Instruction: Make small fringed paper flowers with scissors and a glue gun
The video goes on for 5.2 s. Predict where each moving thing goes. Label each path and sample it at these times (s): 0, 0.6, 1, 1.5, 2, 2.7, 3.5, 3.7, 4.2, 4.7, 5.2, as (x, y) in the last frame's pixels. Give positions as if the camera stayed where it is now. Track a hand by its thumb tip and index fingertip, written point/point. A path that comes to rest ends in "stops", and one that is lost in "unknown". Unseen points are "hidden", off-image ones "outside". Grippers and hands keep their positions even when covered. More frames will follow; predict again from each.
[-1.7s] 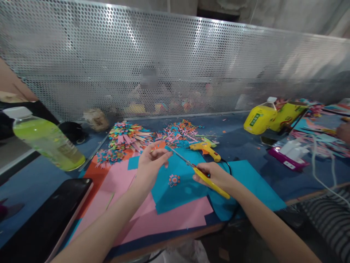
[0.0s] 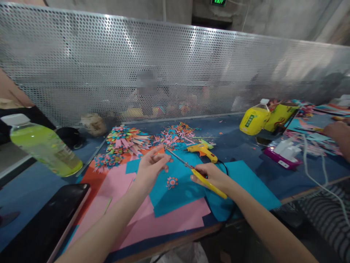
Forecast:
scissors with yellow and red handles: (195, 172) (194, 167) (193, 166) (189, 161) (196, 151) (193, 157) (190, 161) stops
small orange paper piece: (160, 150) (147, 159) hidden hidden hidden hidden hidden hidden hidden hidden hidden
left hand: (172, 156)/(165, 145) (156, 170)/(155, 160) (156, 169)/(159, 157) (157, 175)/(163, 160) (173, 164)/(180, 145) (159, 170)/(163, 151) (162, 167)/(168, 154) (160, 166)/(163, 151) (161, 174)/(169, 155) (157, 165)/(162, 151) (157, 165)/(161, 153)
right hand: (190, 177)/(204, 179) (194, 170)/(201, 163) (191, 167)/(199, 160) (186, 163)/(194, 159) (193, 153)/(198, 153) (189, 158)/(193, 153) (187, 163)/(193, 161) stops

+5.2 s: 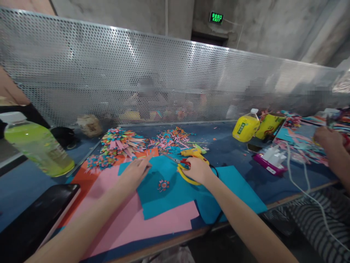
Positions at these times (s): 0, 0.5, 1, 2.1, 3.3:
left hand: (149, 168)/(154, 155) (145, 157)/(150, 151) (141, 156)/(148, 148) (139, 158)/(146, 151) (141, 177)/(154, 159)
right hand: (180, 168)/(186, 165) (181, 168)/(187, 164) (182, 169)/(187, 163) (182, 169)/(186, 164) (166, 170)/(158, 166)

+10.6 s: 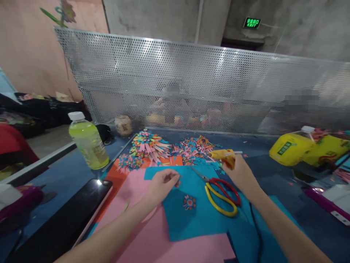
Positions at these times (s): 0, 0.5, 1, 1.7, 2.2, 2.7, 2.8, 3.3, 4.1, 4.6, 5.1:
yellow glue gun: (225, 156) (214, 162) (213, 162) (213, 163) (212, 163) (214, 162) (213, 162) (211, 162) (226, 169) stops
small fringed paper flower: (189, 202) (189, 202) (189, 202) (189, 202) (189, 202) (189, 202) (189, 202) (189, 202) (189, 199) (195, 193) (198, 186)
thin blue paper strip: (180, 177) (183, 179) (184, 178) (184, 177) (185, 177) (184, 176) (184, 176) (185, 177) (185, 181) (186, 179) (189, 184)
left hand: (180, 176)/(180, 180) (182, 178)/(182, 181) (182, 178)/(183, 181) (183, 178)/(183, 182) (184, 179)/(184, 183) (182, 177)/(182, 180) (183, 177)/(182, 181) (183, 177)/(183, 181) (183, 181)/(183, 183) (184, 180)/(184, 181) (188, 185)/(187, 185)
right hand: (224, 163)/(229, 162) (215, 170)/(222, 166) (216, 170)/(222, 167) (216, 171)/(220, 168) (215, 170)/(220, 168) (216, 170)/(223, 167) (216, 170)/(222, 168) (216, 170)/(220, 168) (191, 208)/(190, 198) (195, 195)/(198, 189) (198, 188)/(200, 181)

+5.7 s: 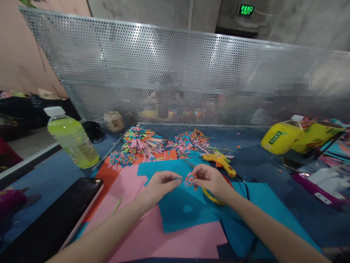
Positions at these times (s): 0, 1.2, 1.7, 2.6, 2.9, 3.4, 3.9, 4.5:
small fringed paper flower: (190, 180) (190, 182) (191, 181) (193, 181) (193, 182) (191, 193) (185, 180) (181, 176)
thin blue paper strip: (183, 179) (184, 181) (184, 180) (185, 181) (185, 181) (186, 205) (185, 193) hidden
left hand: (183, 180)/(183, 181) (184, 182)/(184, 183) (183, 181)/(185, 169) (184, 182)/(184, 170) (185, 181)/(184, 170) (190, 186)/(190, 180) (184, 178)/(184, 173) (182, 176)/(180, 172)
right hand: (191, 182)/(194, 175) (190, 183)/(195, 177) (191, 182)/(195, 176) (191, 185)/(196, 177) (193, 184)/(195, 179) (192, 194)/(192, 191) (200, 175)/(199, 174) (215, 163)/(225, 157)

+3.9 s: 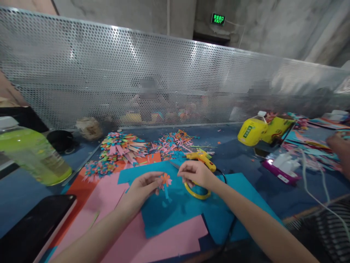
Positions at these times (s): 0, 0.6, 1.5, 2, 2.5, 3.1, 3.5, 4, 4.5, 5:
yellow glue gun: (201, 157) (199, 156) (182, 153) (177, 159) (177, 160) (177, 159) (197, 148) (201, 156) stops
small fringed paper flower: (165, 180) (161, 177) (158, 175) (156, 175) (156, 176) (156, 175) (158, 175) (166, 181) (172, 187) (175, 171)
left hand: (164, 179)/(165, 174) (162, 177)/(161, 174) (158, 174)/(156, 175) (157, 174)/(156, 176) (157, 173)/(156, 175) (156, 173)/(155, 176) (158, 174)/(157, 175) (164, 179)/(164, 177) (169, 184)/(169, 180) (153, 175)/(155, 170)
right hand: (180, 173)/(180, 173) (196, 160)/(205, 154) (191, 164)/(191, 153) (188, 167)/(187, 159) (186, 167)/(187, 160) (188, 166)/(189, 160) (199, 155)/(203, 149) (183, 170)/(177, 159) (176, 185)/(173, 182) (178, 175)/(179, 178)

